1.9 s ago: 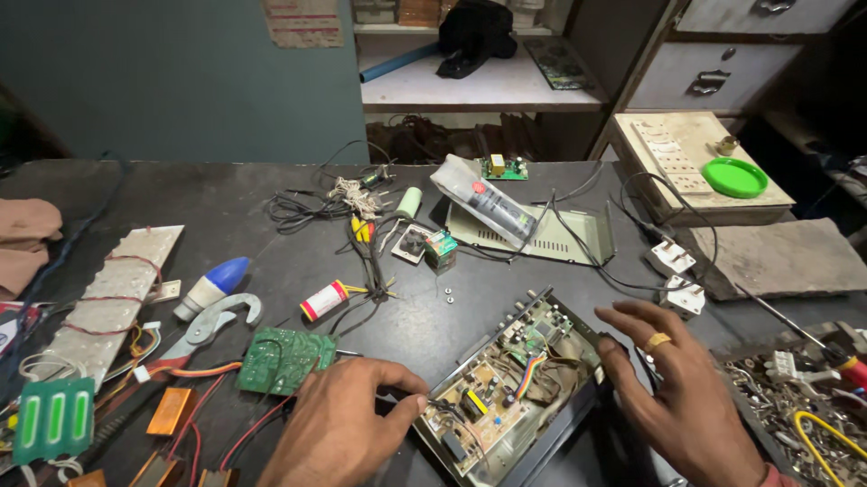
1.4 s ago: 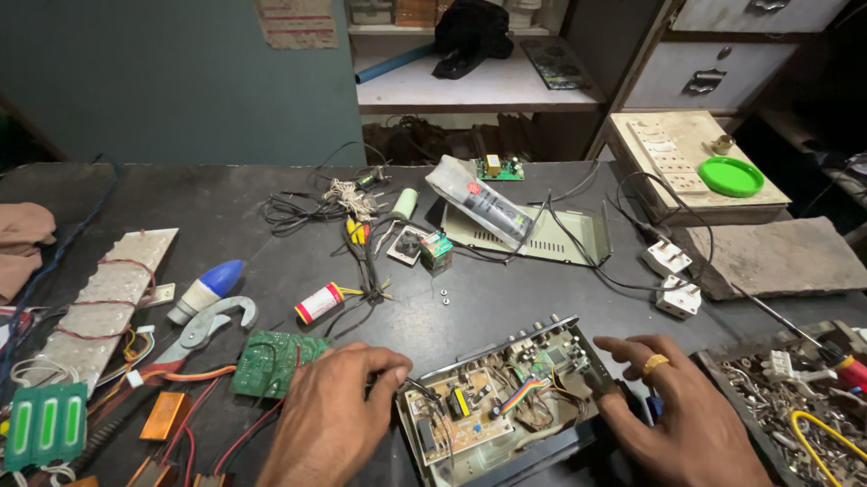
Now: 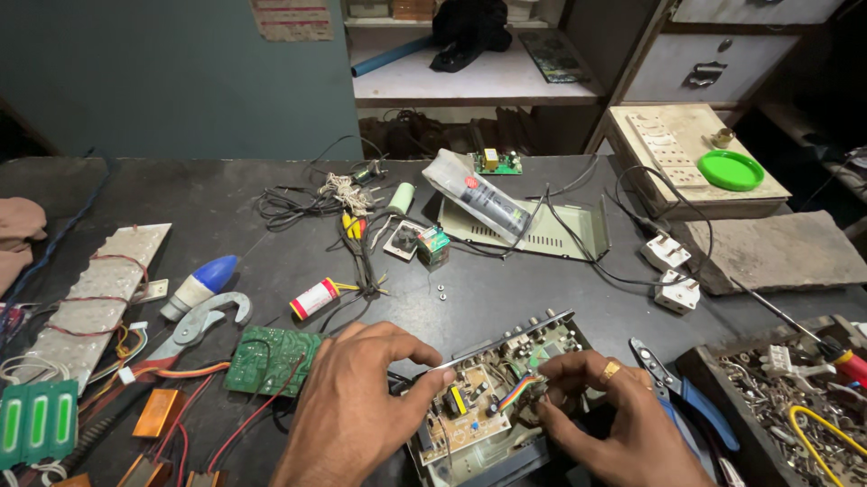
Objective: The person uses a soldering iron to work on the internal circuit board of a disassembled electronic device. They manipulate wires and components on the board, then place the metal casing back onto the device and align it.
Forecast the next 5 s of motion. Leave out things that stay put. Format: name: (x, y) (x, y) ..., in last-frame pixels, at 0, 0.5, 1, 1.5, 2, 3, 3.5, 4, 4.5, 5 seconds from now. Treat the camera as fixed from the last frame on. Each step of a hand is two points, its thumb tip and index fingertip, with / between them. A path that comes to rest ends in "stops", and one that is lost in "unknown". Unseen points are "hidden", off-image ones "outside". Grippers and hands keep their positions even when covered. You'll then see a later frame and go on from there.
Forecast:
set-top box chassis with circuit boards: (504, 403) (502, 402) (499, 404) (500, 411) (493, 408) (497, 406) (494, 397) (494, 382) (513, 380) (513, 380)
remote control in plastic sleeve: (477, 196) (477, 196) (477, 196) (477, 196) (477, 196) (477, 196) (477, 196) (477, 196) (477, 191) (390, 179)
left hand: (453, 374)/(434, 357) (455, 370)/(430, 356) (424, 359)/(422, 339) (423, 367)/(422, 344) (395, 361)/(407, 335) (411, 361)/(400, 356) (281, 365)/(259, 342) (326, 368)/(308, 344) (366, 358)/(361, 332) (350, 364)/(330, 334)
right hand: (545, 415)/(541, 374) (579, 372)/(583, 350) (581, 366)/(583, 347) (592, 370)/(596, 351) (569, 377)/(573, 321) (548, 442)/(565, 337) (572, 418)/(565, 339) (567, 381)/(558, 329) (494, 228)/(520, 181) (421, 226)/(426, 202)

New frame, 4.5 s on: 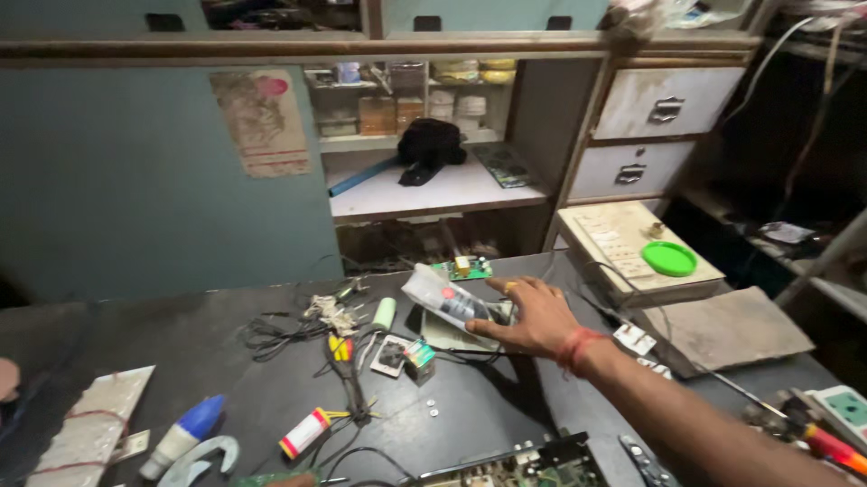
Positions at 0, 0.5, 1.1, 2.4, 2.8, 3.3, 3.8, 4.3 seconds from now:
grey vented metal cover: (461, 331) (461, 331) (506, 330) (511, 224) (568, 247) outside (513, 443) (582, 402)
remote control in plastic sleeve: (454, 300) (373, 300) (275, 383) stops
left hand: (355, 483)/(347, 452) outside/(316, 463) outside/(312, 469) (340, 484)/(314, 458) (387, 410)/(383, 401) (424, 456)/(424, 467) (354, 425)/(358, 399) (463, 452)/(416, 395)
right hand: (474, 329)/(491, 280) (404, 335)/(406, 310) (525, 314)/(531, 285) (528, 194)/(514, 183) (604, 234)/(602, 231) (629, 426)/(557, 420) (659, 407)/(575, 425) (631, 478)/(591, 429)

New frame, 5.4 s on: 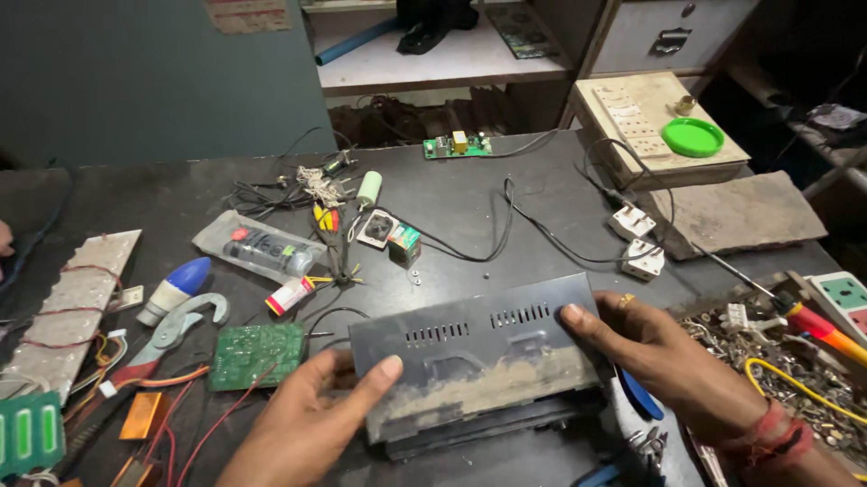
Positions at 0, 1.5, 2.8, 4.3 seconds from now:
left hand: (394, 358)/(387, 360) (402, 370)/(358, 370) (404, 373)/(358, 366) (396, 379)/(360, 354)
right hand: (571, 316)/(575, 316) (556, 333)/(561, 296) (570, 342)/(572, 307) (552, 434)/(561, 292)

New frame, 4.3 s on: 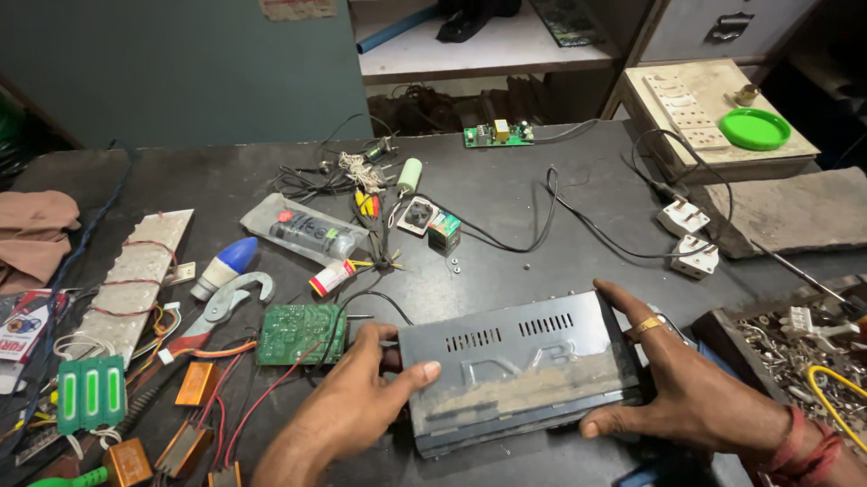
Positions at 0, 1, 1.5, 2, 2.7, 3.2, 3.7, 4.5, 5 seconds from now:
set-top box chassis with circuit boards: (522, 422) (519, 416) (518, 416) (507, 413) stops
left hand: (431, 366)/(395, 340) (426, 345)/(393, 326) (425, 335)/(390, 325) (422, 335)/(392, 323) (427, 333)/(401, 317) (438, 346)/(403, 322) (440, 347)/(409, 316) (442, 353)/(409, 310) (449, 405)/(401, 306)
right hand: (589, 431)/(602, 288) (588, 431)/(600, 282) (587, 431)/(591, 283) (588, 402)/(588, 284) (577, 392)/(582, 283) (600, 389)/(598, 271) (592, 385)/(592, 277) (595, 402)/(598, 284) (591, 407)/(592, 276)

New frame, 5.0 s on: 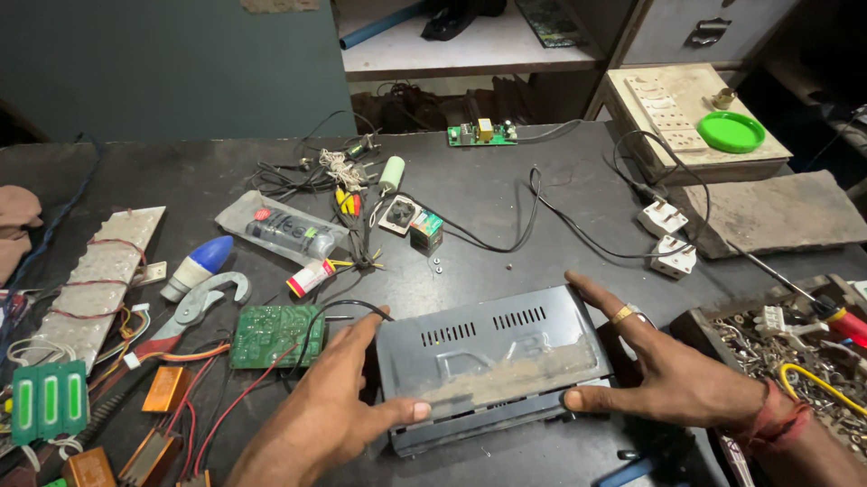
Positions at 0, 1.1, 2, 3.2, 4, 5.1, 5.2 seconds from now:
set-top box chassis with circuit boards: (493, 413) (496, 413) (494, 413) (461, 363) (443, 407) (431, 311) (432, 312)
grey vented metal cover: (493, 354) (493, 359) (491, 360) (457, 329) (443, 387) (432, 290) (432, 291)
left hand: (431, 407)/(383, 307) (448, 405)/(386, 317) (452, 414)/(386, 317) (430, 415)/(333, 279) (358, 394)/(362, 304) (440, 370)/(434, 315) (440, 376)/(442, 313)
right hand: (573, 406)/(574, 276) (557, 408)/(566, 289) (552, 440)/(564, 290) (522, 394)/(529, 301) (500, 406)/(488, 352) (536, 345)/(532, 292) (537, 338)/(532, 294)

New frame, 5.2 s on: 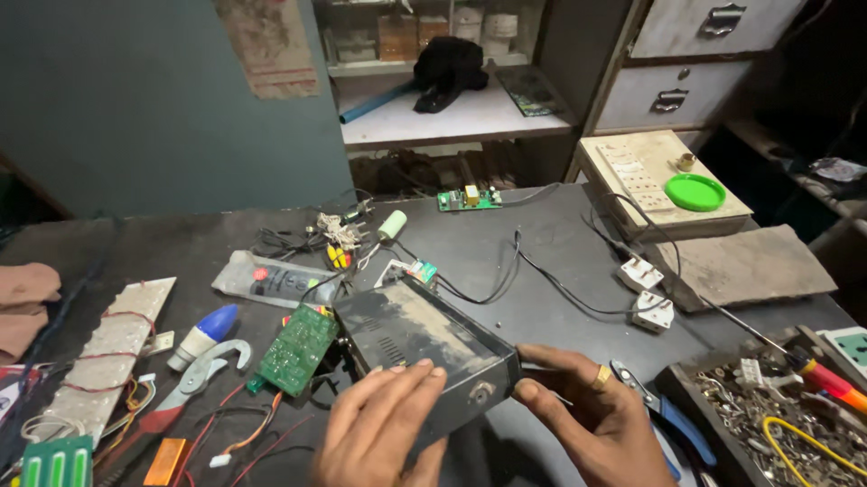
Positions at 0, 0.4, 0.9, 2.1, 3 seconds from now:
set-top box chassis with circuit boards: (425, 372) (422, 373) (421, 367) (425, 345) (414, 337)
grey vented metal cover: (425, 352) (422, 353) (421, 344) (425, 324) (415, 317)
small screw: (499, 323) (499, 323) (499, 323) (478, 358) (467, 348)
left hand: (434, 438)/(434, 375) (462, 433)/(447, 375) (452, 424)/(446, 355) (465, 407)/(453, 321) (456, 385)/(442, 319)
right hand: (528, 395)/(522, 351) (511, 416)/(508, 359) (524, 338)/(521, 319) (499, 376)/(494, 356) (484, 363)/(475, 346)

